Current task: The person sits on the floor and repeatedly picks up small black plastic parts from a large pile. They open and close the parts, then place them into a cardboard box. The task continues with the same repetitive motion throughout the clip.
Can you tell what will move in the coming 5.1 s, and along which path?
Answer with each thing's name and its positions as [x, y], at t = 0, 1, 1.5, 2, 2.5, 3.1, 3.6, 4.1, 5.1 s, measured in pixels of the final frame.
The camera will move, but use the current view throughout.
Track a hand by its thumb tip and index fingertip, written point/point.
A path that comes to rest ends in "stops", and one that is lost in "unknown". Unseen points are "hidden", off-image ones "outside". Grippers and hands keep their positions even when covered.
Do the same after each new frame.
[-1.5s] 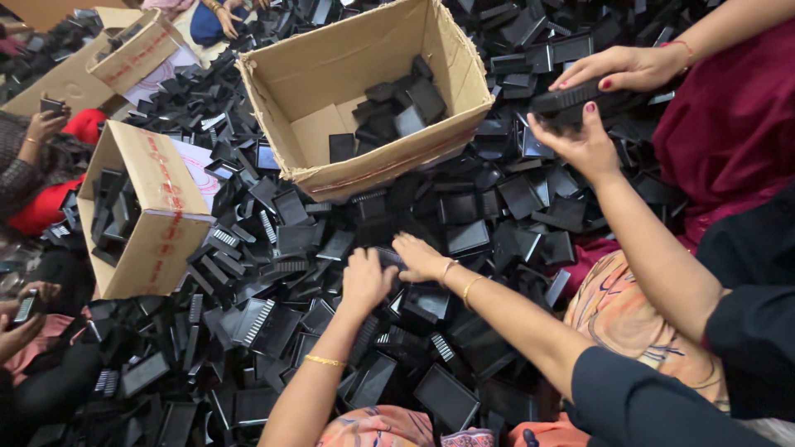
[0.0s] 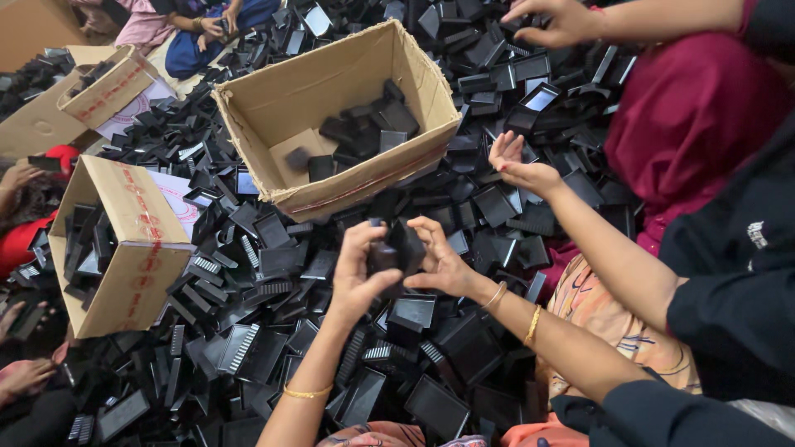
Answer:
black plastic case: [395, 252] [387, 247] [389, 258] [391, 236] [333, 99] hidden hidden hidden hidden
black plastic case: hidden hidden hidden hidden hidden [384, 263] [403, 240] [422, 256] [331, 65]
left hand: [401, 279]/[382, 232] [390, 283]/[370, 227] [397, 287]/[382, 238] [371, 263]/[363, 237] [301, 242]/[249, 226] [366, 298]/[366, 267] [401, 271]/[391, 237] [411, 302]/[410, 257] [321, 248]/[282, 235]
right hand: [407, 287]/[408, 223] [398, 290]/[407, 213] [396, 293]/[397, 214] [415, 230]/[407, 203] [362, 238]/[353, 196] [377, 281]/[374, 241] [456, 259]/[447, 225] [438, 276]/[425, 220] [349, 179]/[343, 134]

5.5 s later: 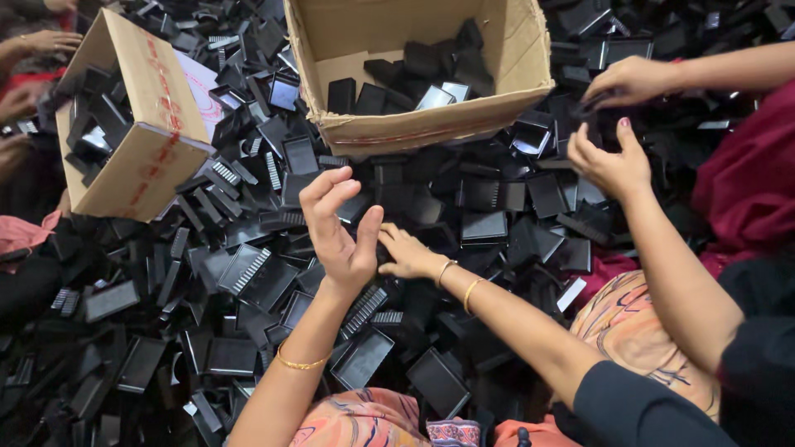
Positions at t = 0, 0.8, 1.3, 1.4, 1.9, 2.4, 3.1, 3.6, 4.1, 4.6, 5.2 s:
black plastic case: hidden [354, 161] [367, 172] [369, 174] [433, 217] [439, 209] [452, 208] [452, 205] [554, 205] hidden hidden
left hand: [378, 208]/[354, 186] [376, 184]/[340, 146] [382, 196]/[352, 155] [385, 197]/[356, 154] [436, 247]/[437, 204] [432, 244]/[431, 195] [439, 230]/[421, 183] [424, 221]/[410, 189] [405, 212]/[382, 172] [397, 213]/[379, 185] [420, 222]/[415, 199]
right hand: [383, 277]/[374, 234] [385, 269]/[349, 253] [399, 285]/[395, 254] [403, 286]/[406, 255] [454, 227]/[458, 192] [471, 223]/[461, 174] [489, 191]/[450, 194] [479, 218]/[474, 193] [571, 238]/[608, 229] [440, 198]/[440, 152] [434, 272]/[434, 241]

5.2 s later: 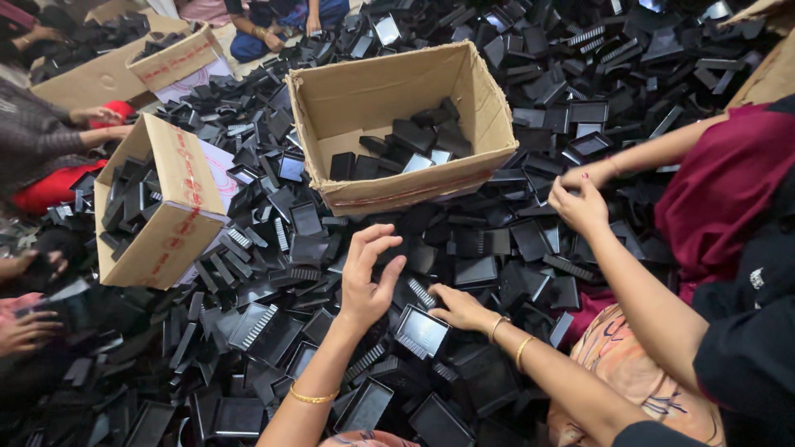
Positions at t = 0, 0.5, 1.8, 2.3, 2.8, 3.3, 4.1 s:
black plastic case: [421, 293] [421, 298] [415, 290] [385, 260] [378, 251] [381, 247] [375, 255]
left hand: [402, 260]/[395, 240] [397, 263]/[394, 246] [394, 279]/[421, 264] [383, 260]/[382, 235] [374, 250]/[374, 226] [375, 245]/[377, 223] [374, 256]/[371, 227]
right hand: [428, 314]/[427, 285] [426, 319]/[418, 291] [431, 281]/[430, 271] [453, 254]/[456, 233] [452, 230]/[454, 198] [461, 238]/[454, 217] [473, 223]/[486, 196]

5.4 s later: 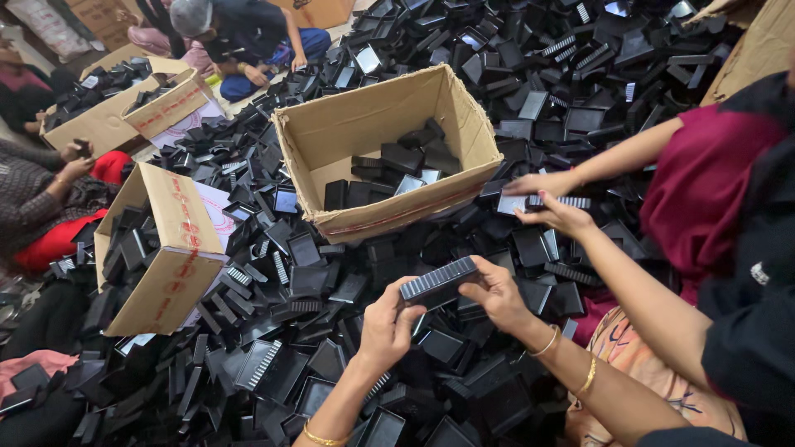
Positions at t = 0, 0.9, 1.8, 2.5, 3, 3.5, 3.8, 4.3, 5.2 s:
black plastic case: [439, 281] [399, 116] hidden hidden hidden hidden hidden hidden hidden
black plastic case: hidden hidden [485, 294] [538, 363] outside [514, 436] [511, 432] [510, 430] hidden
left hand: [419, 305]/[414, 279] [384, 292]/[362, 270] [391, 343]/[397, 324] [539, 351]/[503, 308] outside/[467, 387] outside/[445, 397] outside/[475, 406] outside/[460, 424] outside
right hand: [455, 289]/[450, 269] [421, 185]/[436, 131] [481, 303]/[486, 274] [601, 331]/[526, 301] outside/[557, 376] [609, 439]/[504, 371] outside/[491, 365] [590, 422]/[510, 342] [421, 316]/[436, 281]

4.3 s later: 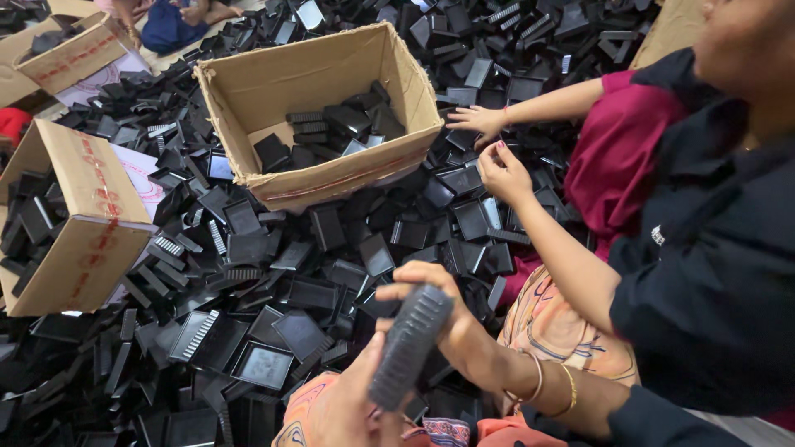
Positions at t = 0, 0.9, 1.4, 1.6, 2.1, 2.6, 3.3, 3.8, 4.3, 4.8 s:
black plastic case: hidden hidden hidden hidden [333, 265] [385, 224] [389, 230] [384, 229] [309, 76] hidden
left hand: [400, 394]/[372, 347] [345, 408]/[305, 388] [313, 282]/[314, 264] [319, 296]/[328, 269] [334, 287]/[329, 238] [388, 242]/[365, 214] [397, 262]/[384, 216] [371, 250]/[359, 229] [304, 229]/[276, 210] [338, 315]/[320, 291]
right hand: [459, 323]/[410, 272] [361, 274]/[376, 240] [392, 266]/[372, 228] [380, 268]/[374, 237] [396, 262]/[386, 226] [404, 235]/[402, 195] [409, 240]/[416, 181] [401, 229]/[392, 214] [337, 158]/[343, 114] [353, 278]/[357, 255]

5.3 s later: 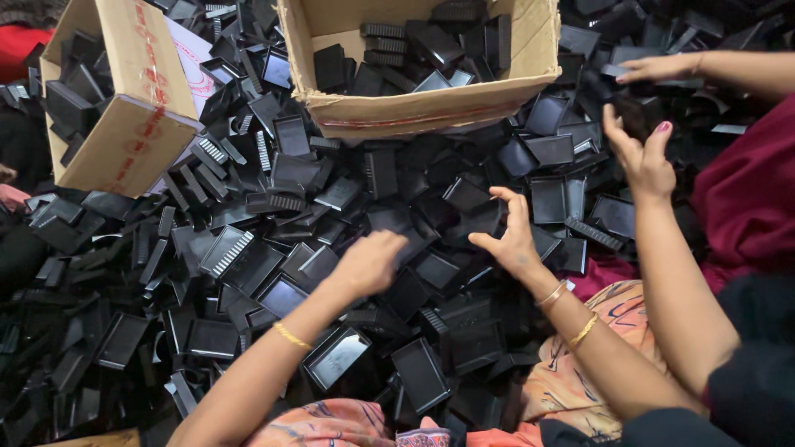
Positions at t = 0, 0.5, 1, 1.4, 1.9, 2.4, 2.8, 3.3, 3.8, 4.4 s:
black plastic case: [487, 221] [504, 203] [464, 224] [471, 226] [466, 224] [469, 233] [472, 231] [472, 230] [472, 215] hidden
left hand: [389, 262]/[402, 240] [425, 284]/[458, 260] [456, 260]/[448, 214] [466, 265]/[461, 210] [459, 261]/[453, 208] [463, 268]/[461, 213] [467, 266]/[463, 212] [472, 273]/[465, 210] [436, 233]/[435, 202] [323, 216]/[311, 186]
right hand: [473, 238]/[493, 190] [488, 224]/[512, 172] [481, 241]/[494, 172] [483, 249]/[487, 175] [484, 262]/[494, 179] [484, 246]/[490, 179] [486, 235]/[485, 186] [490, 218]/[472, 192] [478, 226]/[482, 205] [351, 166]/[353, 121]

